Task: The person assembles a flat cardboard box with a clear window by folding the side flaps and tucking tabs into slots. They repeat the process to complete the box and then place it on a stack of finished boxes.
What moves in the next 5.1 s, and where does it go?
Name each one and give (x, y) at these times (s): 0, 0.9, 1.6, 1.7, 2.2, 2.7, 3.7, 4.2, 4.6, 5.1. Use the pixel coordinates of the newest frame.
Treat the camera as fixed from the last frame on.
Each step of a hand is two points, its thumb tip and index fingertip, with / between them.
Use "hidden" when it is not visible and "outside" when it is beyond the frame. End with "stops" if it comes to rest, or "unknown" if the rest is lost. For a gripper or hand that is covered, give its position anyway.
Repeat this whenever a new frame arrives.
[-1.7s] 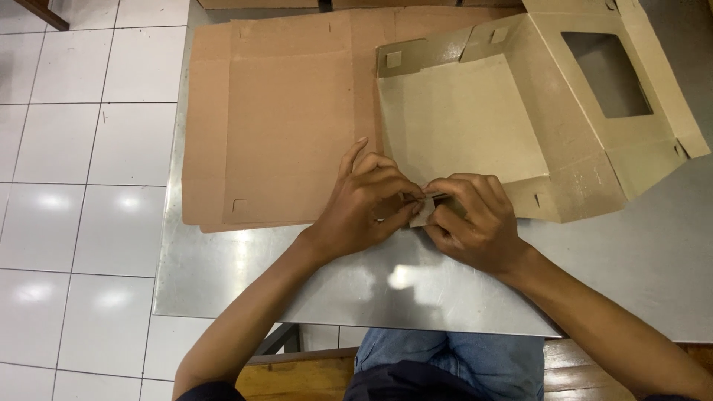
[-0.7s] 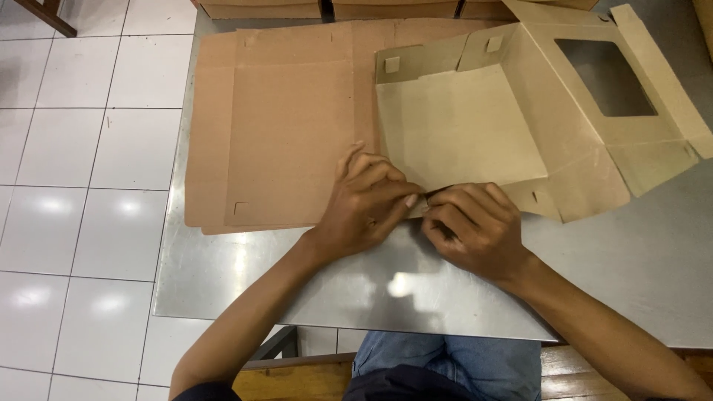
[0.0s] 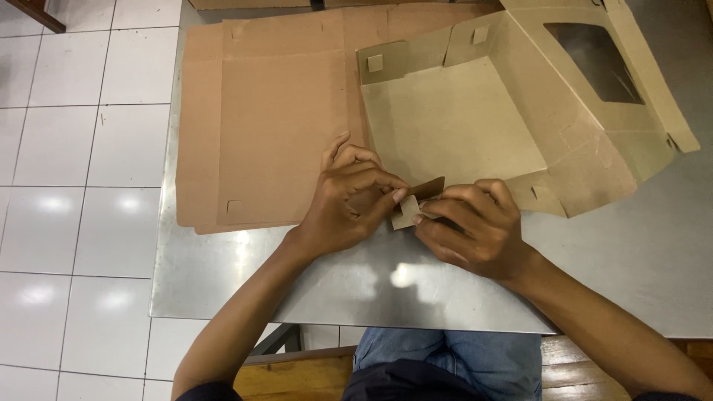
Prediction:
cardboard box with clear window: (521, 111) (522, 112) (528, 111) (526, 112) (524, 113) (525, 115) (523, 119) (512, 118) (510, 114) (474, 111)
left hand: (403, 191)/(406, 188) (403, 186)/(405, 180) (407, 191)/(409, 188) (408, 193)/(410, 189) (406, 191)/(408, 187) (410, 198)/(414, 195) (408, 196)/(410, 192) (409, 199)/(405, 205) (391, 191)/(384, 186) (339, 176)/(337, 164)
right hand: (420, 205)/(423, 228) (429, 202)/(432, 226) (426, 200)/(433, 228) (424, 202)/(431, 227) (426, 201)/(435, 231) (425, 204)/(430, 230) (425, 205)/(434, 235) (409, 210)/(425, 231) (408, 203)/(407, 201) (451, 213)/(450, 195)

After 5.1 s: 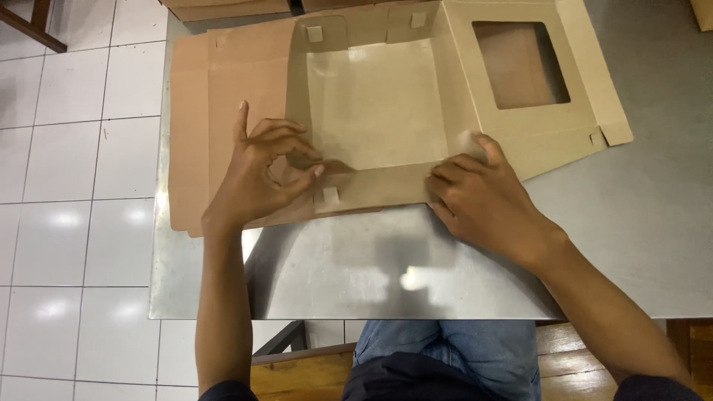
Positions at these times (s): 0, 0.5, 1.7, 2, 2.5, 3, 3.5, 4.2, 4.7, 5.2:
cardboard box with clear window: (448, 102) (438, 105) (441, 113) (435, 119) (447, 117) (459, 105) (461, 103) (464, 106) (469, 100) (470, 102)
left hand: (320, 173)/(317, 161) (392, 194)/(405, 178) (325, 208)/(341, 206) (328, 186)/(334, 182) (354, 189)/(355, 183) (370, 194)/(371, 186) (368, 190)/(371, 185) (368, 192)/(371, 190) (369, 207)/(371, 192) (364, 215)/(367, 190)
right hand: (434, 204)/(433, 186) (401, 202)/(410, 189) (378, 204)/(384, 187) (353, 203)/(356, 205) (370, 199)/(370, 212) (377, 197)/(383, 219) (379, 191)/(383, 215) (376, 198)/(370, 207) (375, 195)/(383, 211) (369, 195)/(376, 207)

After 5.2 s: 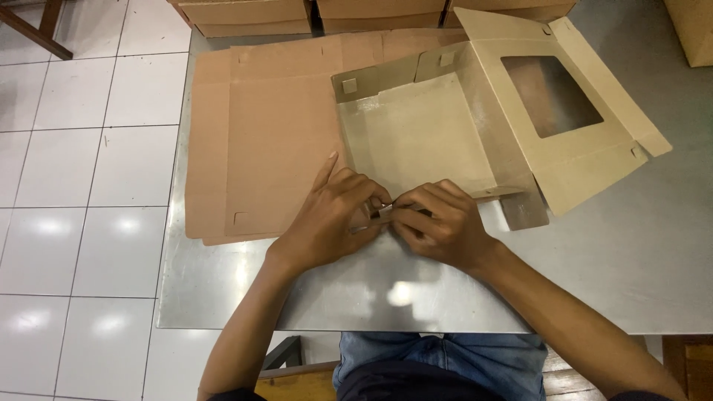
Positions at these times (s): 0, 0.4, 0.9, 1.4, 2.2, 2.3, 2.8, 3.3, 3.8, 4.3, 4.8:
cardboard box with clear window: (488, 125) (481, 128) (482, 128) (481, 129) (480, 129) (477, 128) (476, 127) (483, 124) (487, 126) (490, 125) (470, 125)
left hand: (382, 228)/(386, 204) (380, 230)/(385, 208) (374, 215)/(378, 212) (375, 216)/(381, 215) (368, 203)/(377, 198) (371, 206)/(377, 204) (370, 212)/(371, 222) (373, 198)/(374, 207) (373, 198)/(372, 205) (375, 207)/(380, 210) (318, 190)/(327, 182)
right hand: (389, 208)/(395, 221) (388, 213)/(394, 227) (392, 211)/(392, 222) (389, 213)/(386, 225) (384, 211)/(387, 222) (382, 213)/(386, 224) (384, 221)/(384, 216) (390, 213)/(383, 213) (383, 221)/(382, 213) (388, 216)/(387, 213) (438, 190)/(431, 184)

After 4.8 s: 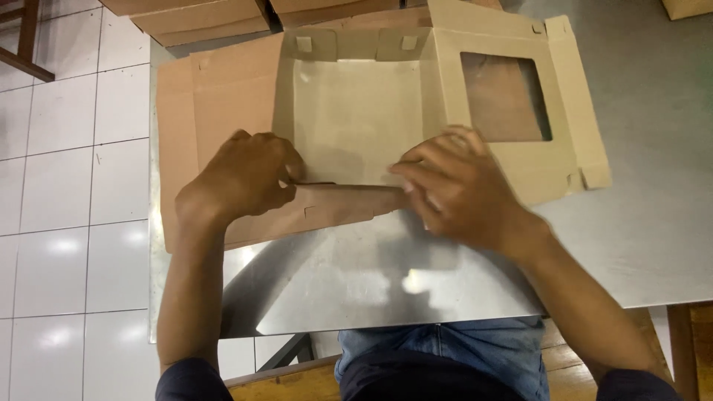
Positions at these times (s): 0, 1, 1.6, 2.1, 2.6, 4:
cardboard box with clear window: (432, 111) (418, 124) (422, 120) (416, 122) (411, 137) (415, 140)
left hand: (287, 194)/(297, 185) (368, 191)/(378, 193) (373, 189)/(375, 195) (384, 203)/(386, 204) (393, 207)/(394, 211) (397, 204)/(397, 212)
right hand: (404, 184)/(397, 178) (425, 244)/(409, 207) (435, 202)/(421, 189) (442, 150)/(438, 139) (404, 195)/(395, 186) (410, 192)/(400, 184)

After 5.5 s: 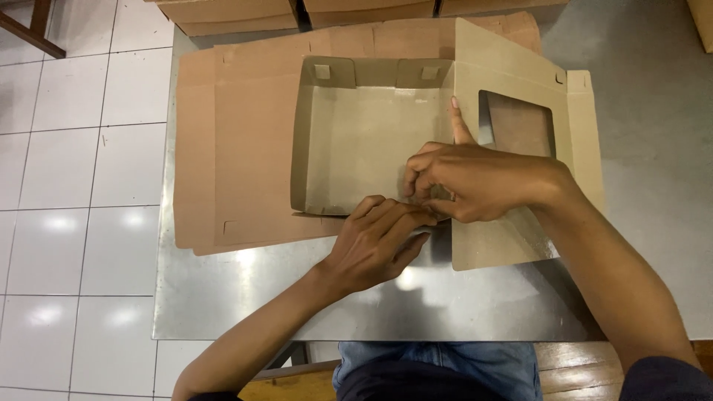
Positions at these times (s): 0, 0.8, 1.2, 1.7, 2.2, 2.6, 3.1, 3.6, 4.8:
cardboard box with clear window: (443, 145) (440, 148) (439, 146) (427, 161) (420, 199) (426, 225) (418, 206) (417, 200) (396, 140)
left hand: (426, 230)/(432, 222) (418, 222)/(426, 222) (418, 220)/(422, 219) (321, 157)/(313, 153) (351, 218)/(328, 225) (351, 218)/(335, 227) (332, 155)/(324, 138) (317, 142)/(287, 96) (566, 190)/(548, 120)
right hand: (425, 213)/(432, 218) (419, 213)/(424, 215) (416, 204)/(404, 193) (399, 198)/(406, 138) (485, 261)/(452, 280) (528, 238)/(505, 265) (513, 148)/(520, 136) (523, 114)/(529, 80) (519, 136)/(531, 142)

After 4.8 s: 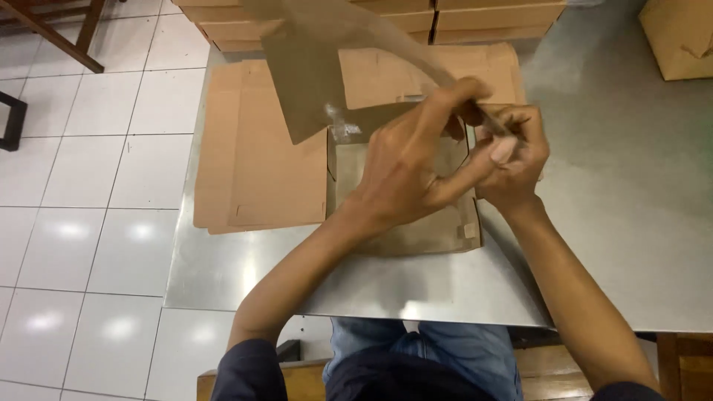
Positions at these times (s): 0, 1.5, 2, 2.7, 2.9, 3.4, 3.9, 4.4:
cardboard box with clear window: (384, 123) (387, 134) (396, 150) (394, 150) (396, 147) (395, 144) (396, 138) (393, 139)
left hand: (502, 150)/(483, 94) (443, 171)/(436, 167) (450, 169)/(441, 168) (450, 167)/(442, 164) (450, 166)/(438, 161) (446, 166)/(441, 164) (448, 169)/(438, 169) (445, 169)/(436, 160)
right hand: (486, 129)/(496, 135) (490, 157)/(490, 151) (478, 159)/(474, 155) (469, 157)/(468, 152) (469, 155)/(467, 151) (465, 159)/(462, 155) (481, 153)/(477, 146) (475, 158)/(477, 156)

